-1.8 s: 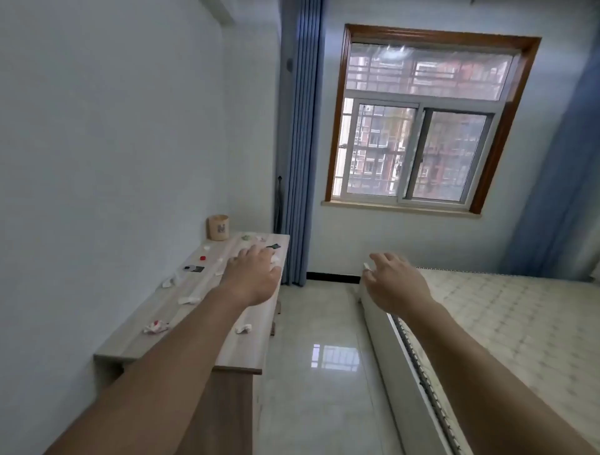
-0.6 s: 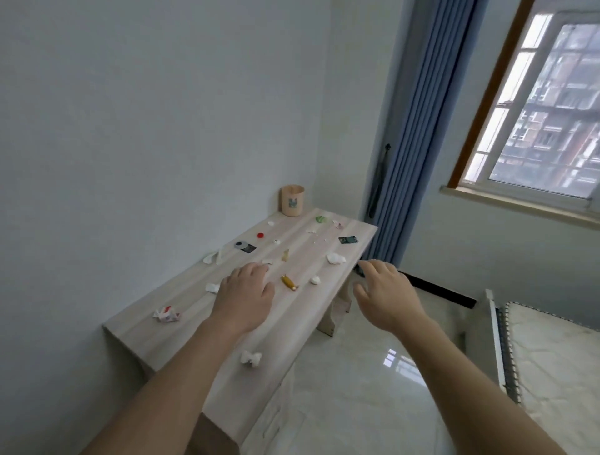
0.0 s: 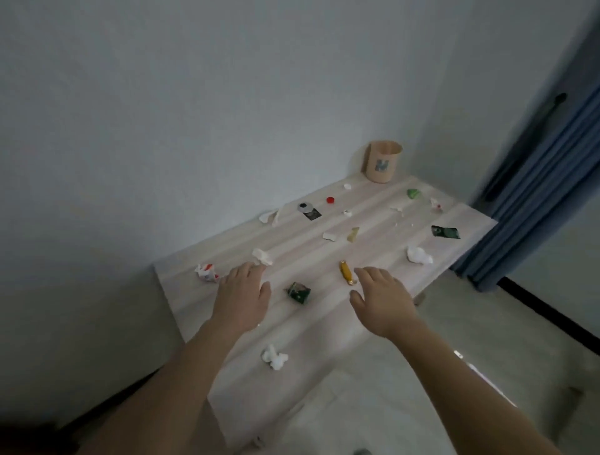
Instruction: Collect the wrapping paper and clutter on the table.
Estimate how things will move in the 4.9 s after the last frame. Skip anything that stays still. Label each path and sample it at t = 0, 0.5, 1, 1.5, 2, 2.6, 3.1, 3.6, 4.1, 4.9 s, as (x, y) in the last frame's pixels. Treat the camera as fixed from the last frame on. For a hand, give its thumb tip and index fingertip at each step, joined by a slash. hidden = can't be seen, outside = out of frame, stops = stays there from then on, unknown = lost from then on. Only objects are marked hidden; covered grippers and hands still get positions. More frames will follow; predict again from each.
translucent yellow wrapper: hidden (249, 308) (249, 308) (250, 316) (252, 325) hidden hidden hidden hidden hidden
crumpled white tissue: (274, 356) (274, 356) (274, 356) (274, 356) (274, 356) (277, 358) (255, 318) (234, 291) (227, 282) hidden
oblong crumpled white tissue: (262, 256) (262, 256) (262, 256) (262, 256) (262, 256) (262, 256) (262, 256) (263, 256) (260, 261) (271, 242)
crumpled white and orange wrapper: (206, 272) (206, 272) (206, 272) (206, 272) (206, 272) (206, 272) (206, 272) (206, 272) (206, 272) (217, 264)
left hand: (266, 284)/(263, 269) (247, 317)/(238, 305) (247, 309)/(243, 297) (257, 320)/(253, 310) (247, 329)/(250, 320) (283, 365)/(272, 344) (255, 317)/(255, 314) (239, 285)/(232, 289) (225, 282)/(227, 279) (220, 266)/(215, 266)
right hand: (352, 288)/(356, 267) (322, 282)/(318, 269) (301, 289)/(300, 278) (297, 296)/(293, 294) (300, 299)/(289, 295) (293, 307)/(293, 301) (282, 291)/(281, 275) (265, 260)/(264, 244) (259, 261)/(260, 257) (267, 240)/(265, 236)

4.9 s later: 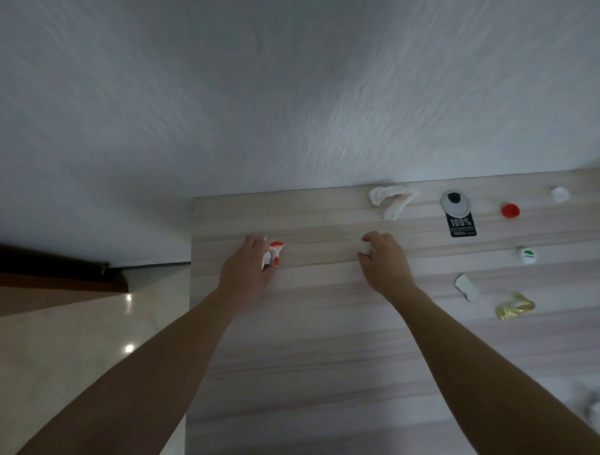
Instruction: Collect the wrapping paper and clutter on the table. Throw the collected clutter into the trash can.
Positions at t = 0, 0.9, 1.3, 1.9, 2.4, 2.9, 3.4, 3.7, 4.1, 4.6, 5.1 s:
crumpled white and orange wrapper: (272, 252) (305, 232) (306, 234) (306, 268) (336, 348) outside outside outside outside outside outside
long bent white tissue: (393, 198) (392, 200) (389, 218) (397, 272) (451, 432) outside hidden outside outside outside outside
left hand: (275, 261)/(267, 256) (303, 240)/(305, 217) (305, 242)/(306, 221) (317, 287)/(307, 268) (345, 413)/(335, 377) outside outside outside outside outside outside
right hand: (362, 253)/(363, 240) (385, 217)/(393, 195) (385, 227)/(395, 226) (395, 281)/(408, 296) (442, 451)/(453, 434) outside unknown

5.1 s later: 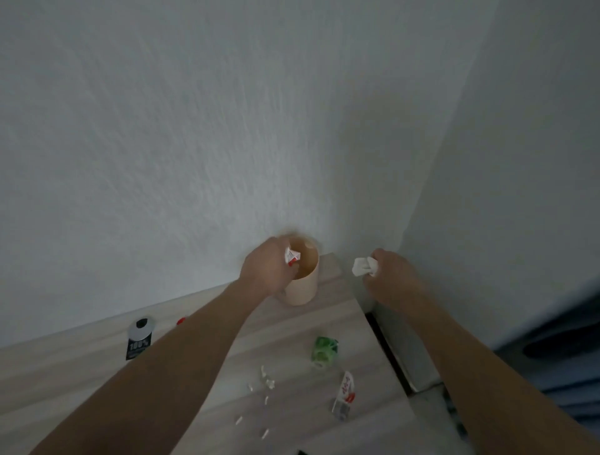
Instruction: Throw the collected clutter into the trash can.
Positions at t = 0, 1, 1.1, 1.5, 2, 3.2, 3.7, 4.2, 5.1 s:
translucent yellow wrapper: hidden hidden hidden (222, 321) (222, 321) (239, 286) hidden hidden hidden
crumpled white and orange wrapper: (292, 256) (296, 277) (296, 277) (296, 277) (296, 277) hidden hidden hidden hidden
long bent white tissue: (365, 266) (361, 253) (360, 251) (329, 247) (290, 250) hidden hidden hidden hidden
left hand: (296, 261)/(291, 246) (303, 248)/(293, 217) (300, 245)/(289, 215) (257, 249)/(247, 224) (220, 282)/(210, 257) (229, 284)/(234, 288) (291, 251)/(294, 247) (286, 258)/(280, 236) (225, 398)/(223, 363)
right hand: (369, 272)/(375, 271) (363, 260)/(368, 256) (364, 258)/(368, 255) (333, 254)/(336, 248) (292, 255)/(296, 239) (317, 253)/(320, 237) (364, 264)/(365, 251) (374, 264)/(376, 252) (352, 419)/(365, 394)

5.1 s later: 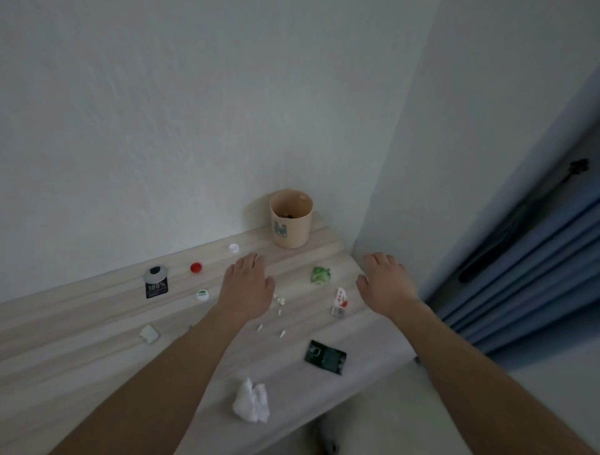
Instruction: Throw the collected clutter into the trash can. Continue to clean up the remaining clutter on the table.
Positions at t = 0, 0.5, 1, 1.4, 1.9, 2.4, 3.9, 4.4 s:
large white tissue wad: (250, 401) (250, 401) (250, 401) (250, 401) (250, 401) (260, 387) hidden (293, 288)
flat dark green sachet: (325, 356) (325, 356) (325, 356) (325, 356) (325, 356) (315, 355) (340, 335) (348, 301)
left hand: (270, 275)/(262, 257) (259, 331)/(250, 311) (272, 381)/(260, 357) (255, 411)/(248, 390) (259, 420)/(251, 389) (260, 390)/(257, 385) (263, 337)/(259, 347) (295, 292)/(296, 279)
right hand: (361, 273)/(366, 263) (360, 317)/(363, 298) (367, 348)/(367, 326) (350, 371)/(351, 353) (326, 361)/(328, 349) (319, 363)/(315, 345) (330, 329)/(336, 336) (338, 302)/(345, 289)

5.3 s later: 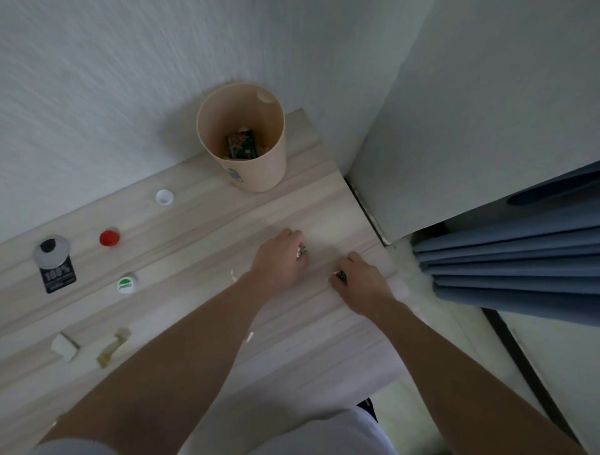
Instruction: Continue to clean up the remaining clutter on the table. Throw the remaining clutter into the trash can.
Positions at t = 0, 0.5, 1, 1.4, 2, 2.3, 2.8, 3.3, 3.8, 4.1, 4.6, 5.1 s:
flat dark green sachet: (341, 277) (331, 281) (290, 346) (203, 417) hidden hidden hidden hidden hidden hidden hidden hidden
white and red snack wrapper: (336, 273) (310, 308) (278, 352) hidden hidden hidden hidden hidden hidden hidden hidden hidden
crumpled light green wrapper: (300, 250) (245, 273) (151, 365) hidden hidden hidden hidden hidden hidden hidden (228, 98) (240, 116)
gold candy wrapper: (54, 444) (54, 444) (54, 444) (57, 440) (60, 434) (54, 439) (62, 400) (145, 286) (186, 140) (213, 104) hidden hidden
small white tissue ball: outside outside outside outside outside outside (167, 424) (289, 295) (342, 178) (346, 159) (345, 150) (345, 145)
left hand: (305, 253)/(300, 248) (241, 279)/(242, 278) (141, 383)/(143, 382) outside/(37, 434) outside/(51, 428) outside/(46, 441) (57, 427)/(51, 407) (145, 311)/(139, 283) (192, 160)/(186, 129) (215, 122)/(212, 88) (247, 89)/(229, 65) (260, 109)/(221, 24)
right hand: (332, 274)/(340, 276) (329, 291)/(329, 287) (266, 363)/(273, 354) (161, 450)/(173, 420) outside outside (144, 450)/(157, 442) (272, 315)/(289, 314) (333, 188)/(352, 185) (340, 163)/(356, 159) (338, 149)/(353, 144) (338, 145)/(353, 141)

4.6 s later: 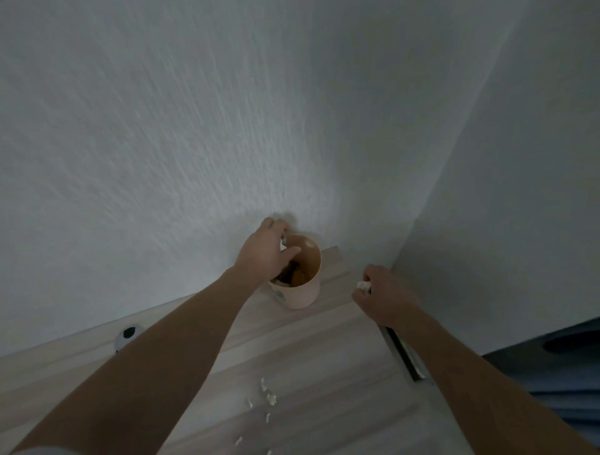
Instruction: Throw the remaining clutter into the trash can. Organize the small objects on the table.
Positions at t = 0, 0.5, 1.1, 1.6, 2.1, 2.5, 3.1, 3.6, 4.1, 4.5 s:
crumpled light green wrapper: (283, 242) (289, 253) (297, 266) stops
small white tissue ball: (364, 286) (365, 282) (320, 253) (285, 246) (285, 273) (285, 273) (285, 273) hidden hidden hidden
left hand: (297, 245)/(289, 230) (304, 257)/(288, 211) (230, 269)/(226, 246) (188, 281)/(187, 262) (190, 284)/(189, 266) (186, 292)/(182, 271) (122, 370)/(117, 342) (33, 453)/(39, 419) outside/(59, 430) (89, 441)/(94, 417)
right hand: (357, 287)/(368, 285) (357, 284)/(368, 283) (311, 256)/(319, 253) (277, 252)/(278, 240) (275, 252)/(282, 217) (294, 245)/(303, 214) (268, 316)/(281, 288) (185, 403)/(205, 367) (167, 412)/(183, 378) (136, 443)/(152, 413)

